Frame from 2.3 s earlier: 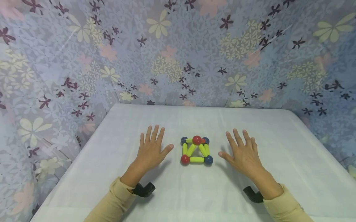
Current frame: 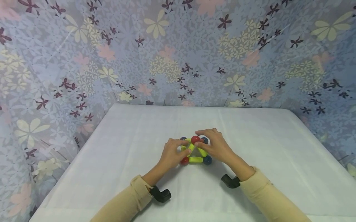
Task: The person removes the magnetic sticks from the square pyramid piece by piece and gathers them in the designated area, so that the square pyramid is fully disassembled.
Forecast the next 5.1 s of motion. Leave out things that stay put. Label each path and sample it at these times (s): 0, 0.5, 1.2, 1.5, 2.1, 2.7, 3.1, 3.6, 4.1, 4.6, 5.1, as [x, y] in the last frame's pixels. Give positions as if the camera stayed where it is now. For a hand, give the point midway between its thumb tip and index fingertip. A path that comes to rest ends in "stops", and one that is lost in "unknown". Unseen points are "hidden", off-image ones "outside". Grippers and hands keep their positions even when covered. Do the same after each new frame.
magnetic stick-and-ball pyramid frame: [196, 152] [196, 152] [197, 155] [197, 155] [198, 153] [197, 154] [197, 154] [197, 154] [197, 157] stops
yellow-green magnetic stick: [188, 141] [188, 140] [189, 143] [189, 143] [190, 142] [190, 143] [190, 142] [190, 142] [189, 146] [190, 151] [190, 151]
left hand: [194, 146] [196, 148] [198, 152] [197, 151] [195, 151] [192, 154] [187, 142] [196, 141] [195, 146] [196, 150] [197, 150]

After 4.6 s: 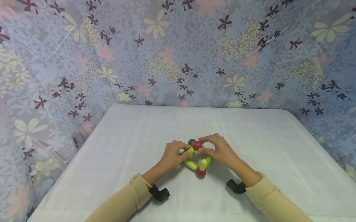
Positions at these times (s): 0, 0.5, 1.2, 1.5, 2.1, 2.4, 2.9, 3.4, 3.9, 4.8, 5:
red magnetic ball: [197, 146] [197, 146] [199, 144] [199, 144] [200, 137] [200, 135] [200, 135] [199, 135] [198, 137] [196, 140] [200, 137]
yellow-green magnetic stick: [190, 151] [189, 151] [187, 150] [182, 151] [186, 156] [188, 158] [188, 158] [187, 159] [186, 161] [185, 165] [184, 165]
left hand: [196, 151] [196, 151] [192, 149] [188, 150] [191, 156] [193, 158] [190, 150] [196, 140] [197, 142] [195, 145] [194, 144]
right hand: [203, 145] [200, 146] [201, 144] [201, 143] [203, 136] [203, 133] [203, 133] [202, 134] [201, 136] [198, 140] [201, 137]

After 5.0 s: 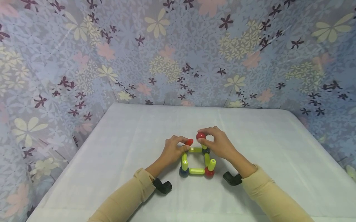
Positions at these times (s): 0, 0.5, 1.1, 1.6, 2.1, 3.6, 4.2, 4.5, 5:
magnetic stick-and-ball pyramid frame: [196, 161] [196, 160] [196, 160] [196, 160] [185, 155] [178, 154] stops
red magnetic ball: [201, 137] [214, 135] [227, 144] [228, 149] [218, 147] [211, 145] [212, 145] [212, 146] [216, 138]
red magnetic stick: [190, 142] [185, 141] [184, 140] [184, 140] [175, 136] [169, 133] stops
yellow-green magnetic stick: [185, 165] [185, 165] [184, 164] [184, 164] [172, 158] [164, 154] stops
left hand: [195, 144] [190, 142] [190, 142] [190, 143] [181, 137] [203, 138] [204, 144] stops
right hand: [202, 137] [216, 134] [231, 143] [231, 149] [222, 147] [215, 146] [215, 146] [216, 146] [220, 137]

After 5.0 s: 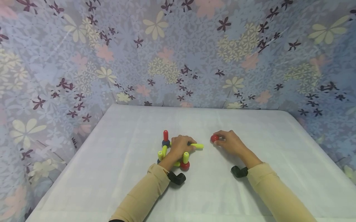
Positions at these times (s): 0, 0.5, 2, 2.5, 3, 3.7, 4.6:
magnetic stick-and-ball pyramid frame: [175, 155] [175, 155] [175, 154] [175, 154] [178, 155] [201, 166] [202, 166]
red magnetic ball: [214, 139] [220, 127] [223, 126] stops
red magnetic stick: [166, 135] [166, 135] hidden [165, 134] [168, 137] [191, 146] [181, 150]
yellow-green magnetic stick: [160, 155] [160, 156] [161, 156] [161, 156] [165, 158] [190, 170] [191, 170]
left hand: [200, 145] [200, 145] [183, 125] [173, 133] [175, 136] [197, 145] [185, 150]
right hand: [218, 138] [224, 127] [207, 129] [185, 141] [185, 146] [207, 155] [208, 156]

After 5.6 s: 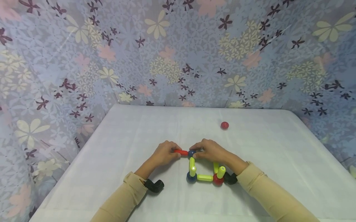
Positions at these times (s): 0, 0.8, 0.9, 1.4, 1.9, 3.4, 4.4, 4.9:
red magnetic stick: [181, 152] [177, 137] [177, 133] [178, 126] stops
yellow-green magnetic stick: [193, 171] [193, 171] [193, 171] [193, 171] [193, 171] [190, 165] [189, 143] [190, 144]
left hand: [185, 153] [181, 137] [181, 134] [181, 126] [180, 124] [195, 165] [195, 143] [195, 144]
right hand: [196, 153] [197, 153] [197, 153] [197, 153] [196, 153] [199, 151] [216, 153] [203, 153]

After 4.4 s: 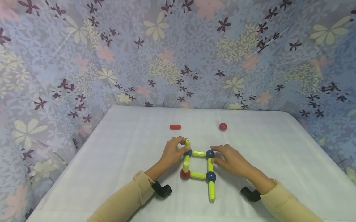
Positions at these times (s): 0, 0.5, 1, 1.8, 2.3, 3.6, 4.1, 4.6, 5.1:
magnetic stick-and-ball pyramid frame: [199, 165] [199, 165] [204, 167] [207, 167] stops
yellow-green magnetic stick: [187, 144] [188, 145] [188, 147] [184, 153] [183, 153] [175, 131] stops
left hand: [194, 144] [194, 145] [194, 146] [188, 154] [188, 154] [180, 131] [179, 129] [181, 133] [201, 172]
right hand: [215, 154] [202, 154] [206, 156] [203, 154] [199, 154] stops

